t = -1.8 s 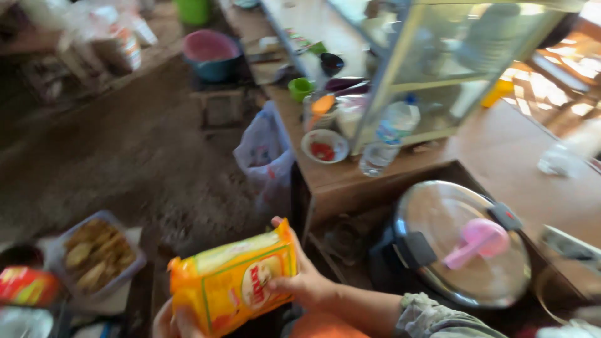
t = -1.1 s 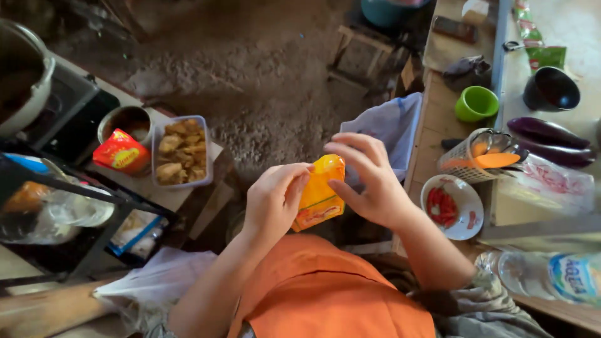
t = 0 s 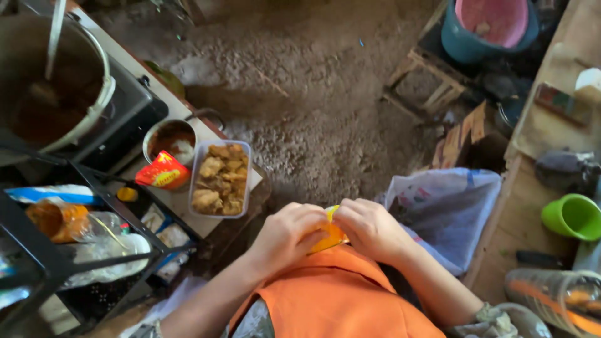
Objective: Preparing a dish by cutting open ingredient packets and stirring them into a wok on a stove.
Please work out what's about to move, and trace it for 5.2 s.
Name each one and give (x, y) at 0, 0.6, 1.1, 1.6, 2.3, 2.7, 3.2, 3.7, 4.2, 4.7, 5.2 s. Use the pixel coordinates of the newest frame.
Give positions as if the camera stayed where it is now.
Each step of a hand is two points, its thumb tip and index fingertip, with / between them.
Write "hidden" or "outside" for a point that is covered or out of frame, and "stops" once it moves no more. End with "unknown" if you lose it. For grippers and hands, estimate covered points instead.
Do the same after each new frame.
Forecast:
yellow noodle packet: (329, 231) (379, 141) (392, 93) (298, 41) outside outside outside (242, 18) (170, 22) (97, 60) (85, 75)
left hand: (325, 233)/(324, 220) (372, 123)/(372, 118) (366, 75)/(371, 76) (271, 28)/(279, 27) outside outside (198, 28)/(204, 32) (196, 25)/(202, 26) (148, 76)/(146, 70) (83, 81)/(67, 85) (93, 88)/(75, 97)
right hand: (342, 229)/(341, 221) (385, 133)/(388, 128) (387, 74)/(388, 66) (305, 9)/(304, 11) outside outside outside outside outside (83, 33)/(83, 41) (90, 51)/(79, 56)

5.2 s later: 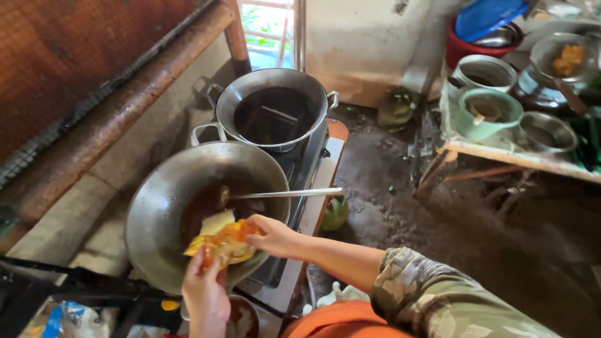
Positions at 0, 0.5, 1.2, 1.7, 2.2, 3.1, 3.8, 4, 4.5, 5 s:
yellow noodle packet: (225, 244) (162, 233) outside outside outside outside outside outside outside outside
long metal spatula: (282, 194) (282, 194) (250, 178) (281, 175) (298, 142) (255, 166) (259, 210) (258, 213) (277, 189) (259, 207)
pale dried noodle block: (217, 223) (256, 214) (256, 214) (255, 196) (236, 188) (236, 188) (206, 256) stops
pale dried noodle block: hidden hidden (216, 211) (216, 211) (216, 211) (216, 211) (216, 211) (216, 211) (213, 207) (204, 206)
left hand: (216, 257)/(204, 244) (168, 289)/(155, 292) outside outside outside outside outside outside outside outside
right hand: (246, 240)/(245, 226) (300, 210)/(282, 180) (296, 169)/(280, 164) (337, 140)/(310, 139) (316, 126)/(304, 127) (301, 151)/(290, 147) (312, 184)/(304, 187) (310, 193)/(301, 191) (327, 175)/(313, 169) (313, 177)/(292, 180)

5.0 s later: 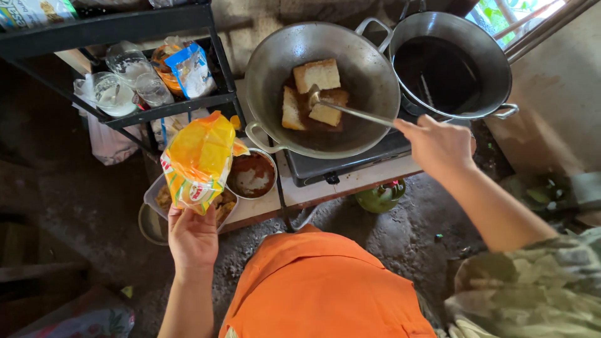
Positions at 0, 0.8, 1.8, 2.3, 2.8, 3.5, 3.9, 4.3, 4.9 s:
yellow noodle packet: (199, 161) (195, 167) (201, 163) (190, 169) (178, 170) (147, 174) (154, 149) (160, 147) (156, 163)
long metal spatula: (355, 113) (399, 101) (393, 111) (343, 126) (418, 86) (348, 124) (299, 107) (288, 88) (418, 60)
pale dried noodle block: (327, 110) (349, 103) (334, 109) (340, 106) stops
left hand: (187, 207)/(182, 196) (187, 214)/(180, 204) (195, 209)/(189, 199) (186, 215)/(178, 204) (175, 217)/(167, 207) (148, 218)/(141, 209) (147, 194)/(142, 186) (147, 192)/(141, 182) (161, 207)/(152, 199)
right hand: (416, 136)/(398, 122) (461, 136)/(443, 114) (438, 140)/(431, 128) (401, 148)/(388, 135) (476, 67)/(475, 62) (399, 112)/(392, 113) (344, 118)/(333, 111) (324, 112)/(318, 108) (464, 57)/(465, 61)

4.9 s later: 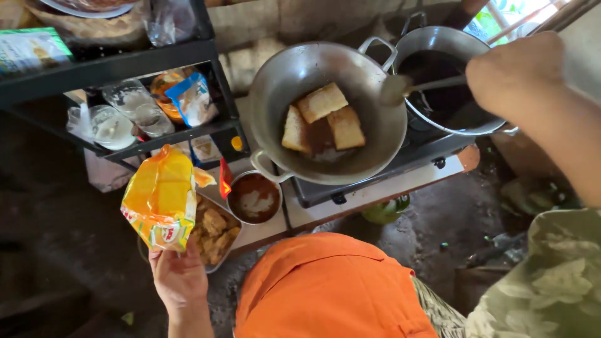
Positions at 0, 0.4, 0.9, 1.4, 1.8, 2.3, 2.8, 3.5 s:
yellow noodle packet: (161, 199) (197, 196) (218, 223) (205, 198) (201, 189) (209, 181) (210, 184) (214, 191)
long metal spatula: (434, 84) (382, 46) (353, 65) (403, 75) (401, 96) (412, 106) (400, 105) (361, 126)
pale dried noodle block: (322, 102) (322, 102) (322, 102) (333, 116) (328, 122) stops
left hand: (168, 245)/(159, 238) (209, 244)/(198, 237) (235, 265)/(223, 260) (214, 247)/(204, 240) (206, 235)/(197, 225) (211, 225)/(203, 217) (213, 228)/(204, 219) (218, 237)/(210, 225)
right hand: (484, 83)/(485, 87) (425, 38)/(425, 40) (413, 37)/(402, 40) (471, 66)/(461, 66) (464, 96)/(454, 92) (486, 110)/(469, 109) (458, 118)/(447, 111) (429, 140)/(417, 129)

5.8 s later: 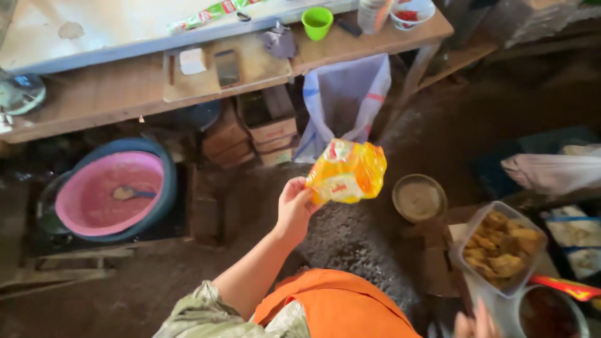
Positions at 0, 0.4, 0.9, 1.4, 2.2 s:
yellow noodle packet: (346, 173) (336, 201) (366, 168) (368, 57) hidden
left hand: (310, 192)/(308, 184) (314, 217)/(314, 210) (363, 171)/(350, 142) (364, 68)/(361, 61) (388, 73)/(393, 71)
right hand: (449, 322)/(465, 304) (340, 233)/(350, 199) (375, 178)/(368, 173) (421, 153)/(428, 137) (397, 177)/(391, 181)

